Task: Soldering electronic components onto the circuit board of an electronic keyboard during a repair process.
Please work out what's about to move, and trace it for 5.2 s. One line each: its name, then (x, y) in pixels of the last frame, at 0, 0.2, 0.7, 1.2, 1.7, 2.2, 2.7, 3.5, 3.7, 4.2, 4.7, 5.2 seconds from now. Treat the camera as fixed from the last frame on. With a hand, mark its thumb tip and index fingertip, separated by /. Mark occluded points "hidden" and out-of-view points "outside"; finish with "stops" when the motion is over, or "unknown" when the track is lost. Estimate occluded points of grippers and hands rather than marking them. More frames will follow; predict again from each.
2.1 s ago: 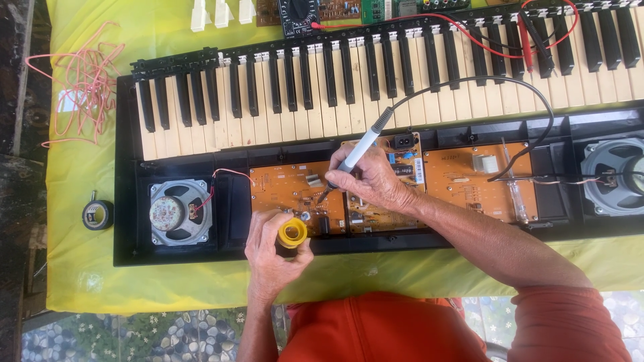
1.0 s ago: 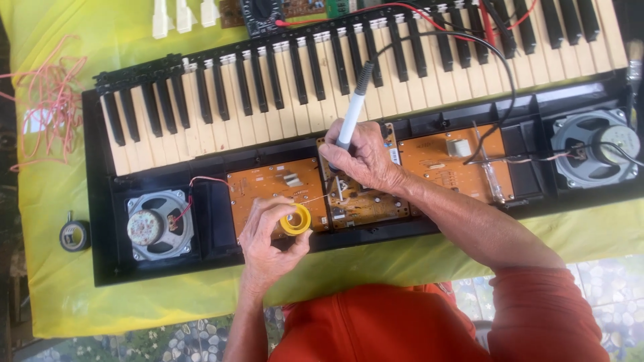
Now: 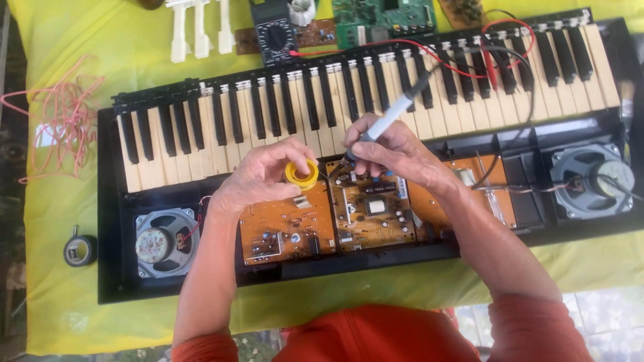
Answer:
grey soldering iron: (383, 123) (382, 113) (396, 123) (424, 139) (403, 154) (411, 137) (407, 130) (403, 130) (395, 143) (410, 139) (402, 136) (400, 139)
solder wire tube with yellow cap: (300, 174) (288, 172) (282, 165) (292, 165) (296, 163) (310, 169) (308, 170) (311, 171) (312, 170) (315, 171) (319, 172) (323, 172)
left hand: (304, 191)/(310, 172) (293, 188)/(295, 171) (292, 180)/(291, 165) (303, 181)/(298, 167) (307, 177)/(299, 163) (319, 181)/(312, 168) (316, 180)/(312, 169) (318, 180)/(314, 171) (317, 179)/(315, 170) (322, 180)/(319, 171) (326, 180)/(322, 173) (331, 181)/(325, 173)
right hand: (354, 144)/(346, 146) (352, 134)/(346, 145) (357, 140)/(360, 134) (376, 145)/(383, 139) (367, 159)/(375, 151) (375, 143)/(381, 137) (370, 140)/(374, 137) (368, 144)/(372, 144) (363, 156)/(369, 155) (371, 143)/(377, 142) (368, 143)/(375, 142) (365, 145)/(373, 143)

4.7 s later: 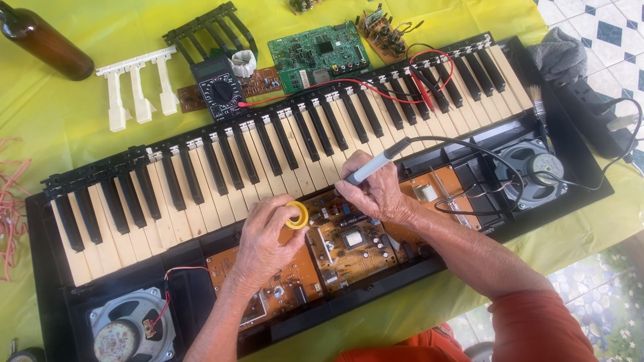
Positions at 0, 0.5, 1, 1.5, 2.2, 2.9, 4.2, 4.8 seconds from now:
grey soldering iron: (368, 169) (368, 172) (368, 174) (374, 173) (374, 192) (363, 195) (365, 193) (353, 210)
solder wire tube with yellow cap: (294, 216) (298, 216) (295, 215) (288, 215) (295, 227) (293, 229) (298, 233) (303, 240)
left hand: (303, 223)/(298, 217) (307, 223)/(300, 216) (306, 224)/(297, 214) (296, 225)/(292, 215) (303, 233)/(299, 224) (301, 234)/(298, 225) (306, 236)/(302, 228) (309, 244)/(303, 235)
right hand: (338, 180)/(344, 177) (336, 183)/(343, 179) (336, 186)/(342, 181) (341, 182)/(346, 180) (338, 206)/(343, 200) (332, 210)/(337, 204) (336, 208)/(344, 205) (328, 220)/(334, 216)

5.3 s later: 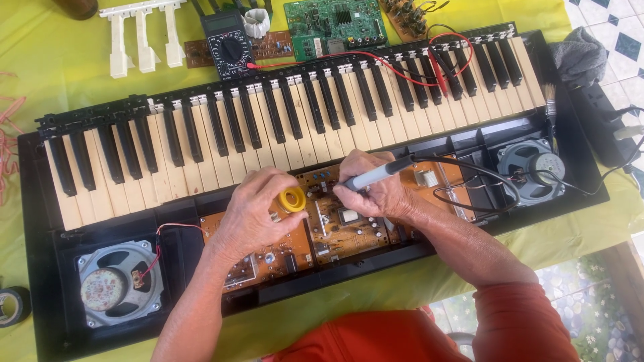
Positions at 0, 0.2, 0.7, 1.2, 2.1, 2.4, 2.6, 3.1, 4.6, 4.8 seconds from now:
grey soldering iron: (370, 177) (379, 175) (377, 178) (365, 180) (361, 181) (363, 178) (386, 168) (365, 177) (397, 229) (427, 247)
solder wire tube with yellow cap: (291, 200) (289, 200) (286, 200) (284, 201) (287, 202) (287, 201) (280, 197) (305, 228) (314, 267) (316, 266)
left hand: (301, 209)/(295, 190) (300, 210)/(296, 187) (295, 210)/(292, 190) (295, 210)/(291, 190) (296, 213)/(293, 192) (295, 211)/(293, 192) (291, 206)/(288, 185) (312, 243)/(306, 235) (325, 281)/(318, 264) (327, 281)/(319, 265)
right hand: (336, 186)/(344, 183) (339, 183)/(348, 178) (334, 188)/(340, 183) (328, 190)/(334, 183) (326, 191)/(332, 186) (328, 187)/(335, 181) (350, 175)/(355, 171) (336, 188)/(342, 186) (352, 230)/(351, 212) (374, 249)/(371, 229)

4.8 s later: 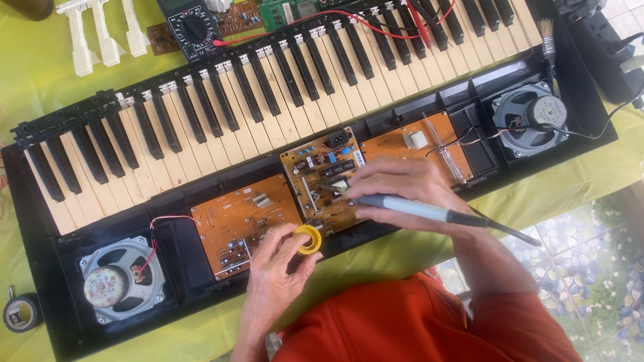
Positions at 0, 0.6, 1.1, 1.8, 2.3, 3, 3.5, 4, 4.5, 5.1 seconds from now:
grey soldering iron: (408, 207) (408, 215) (406, 227) (407, 226) (410, 235) (410, 235) (410, 235) (413, 237) stops
right hand: (354, 216)/(349, 196) (354, 210)/(360, 212) (353, 214)/(362, 216) (353, 215)/(360, 220) (356, 223)/(361, 219) (356, 223)/(360, 219) (355, 223)/(360, 219) (359, 223)/(365, 221) stops

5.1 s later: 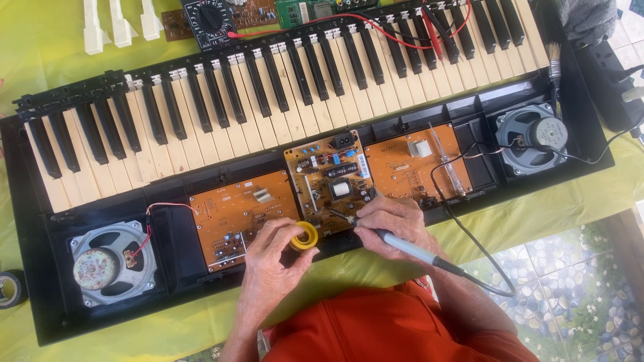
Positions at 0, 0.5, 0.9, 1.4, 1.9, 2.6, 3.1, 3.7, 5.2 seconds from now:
grey soldering iron: (406, 247) (407, 245) (404, 230) (402, 202) (332, 165) (327, 170) (323, 174) (334, 148) (329, 119)
solder wire tube with yellow cap: (303, 236) (299, 234) (297, 235) (274, 232) (252, 239) (258, 233) (273, 217) (289, 186) (247, 140)
left hand: (314, 249)/(302, 232) (312, 246)/(297, 229) (310, 245)/(295, 230) (289, 243)/(275, 230) (268, 251)/(250, 236) (273, 237)/(250, 226) (286, 226)/(269, 206) (293, 199)/(290, 168) (252, 155)/(242, 117)
right hand: (356, 226)/(362, 228) (357, 221)/(362, 226) (357, 216)/(375, 199) (349, 208)/(353, 189) (298, 190)/(289, 168) (291, 182)/(295, 180) (288, 179)/(299, 176) (306, 151)/(316, 155) (301, 144)/(301, 144)

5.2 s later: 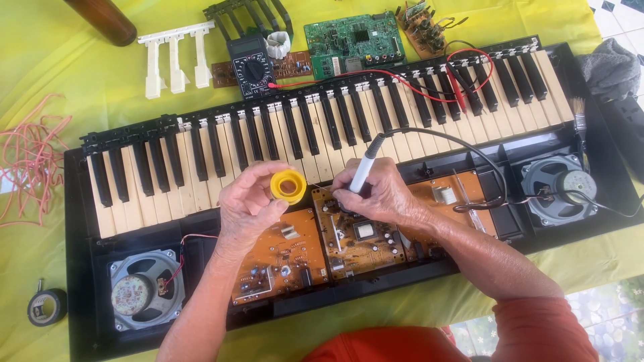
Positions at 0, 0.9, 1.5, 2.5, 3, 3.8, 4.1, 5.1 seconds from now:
grey soldering iron: (362, 171) (367, 163) (366, 161) (387, 152) (374, 179) (381, 180) (383, 175) (375, 185)
solder wire tube with yellow cap: (287, 187) (285, 192) (279, 189) (290, 208) (292, 212) (292, 215) (309, 218) (315, 224)
left hand: (290, 201)/(284, 166) (290, 211)/(283, 188) (285, 205)/(279, 175) (298, 228)/(294, 203) (300, 231)/(299, 203) (301, 234)/(296, 200) (317, 235)/(311, 201) (321, 239)/(319, 209)
right hand: (335, 193)/(335, 193) (343, 181)/(347, 185) (342, 178)/(345, 182) (354, 164)/(356, 166) (343, 189)/(345, 192) (352, 185)/(356, 193) (356, 180)/(359, 190) (348, 190)/(353, 197)

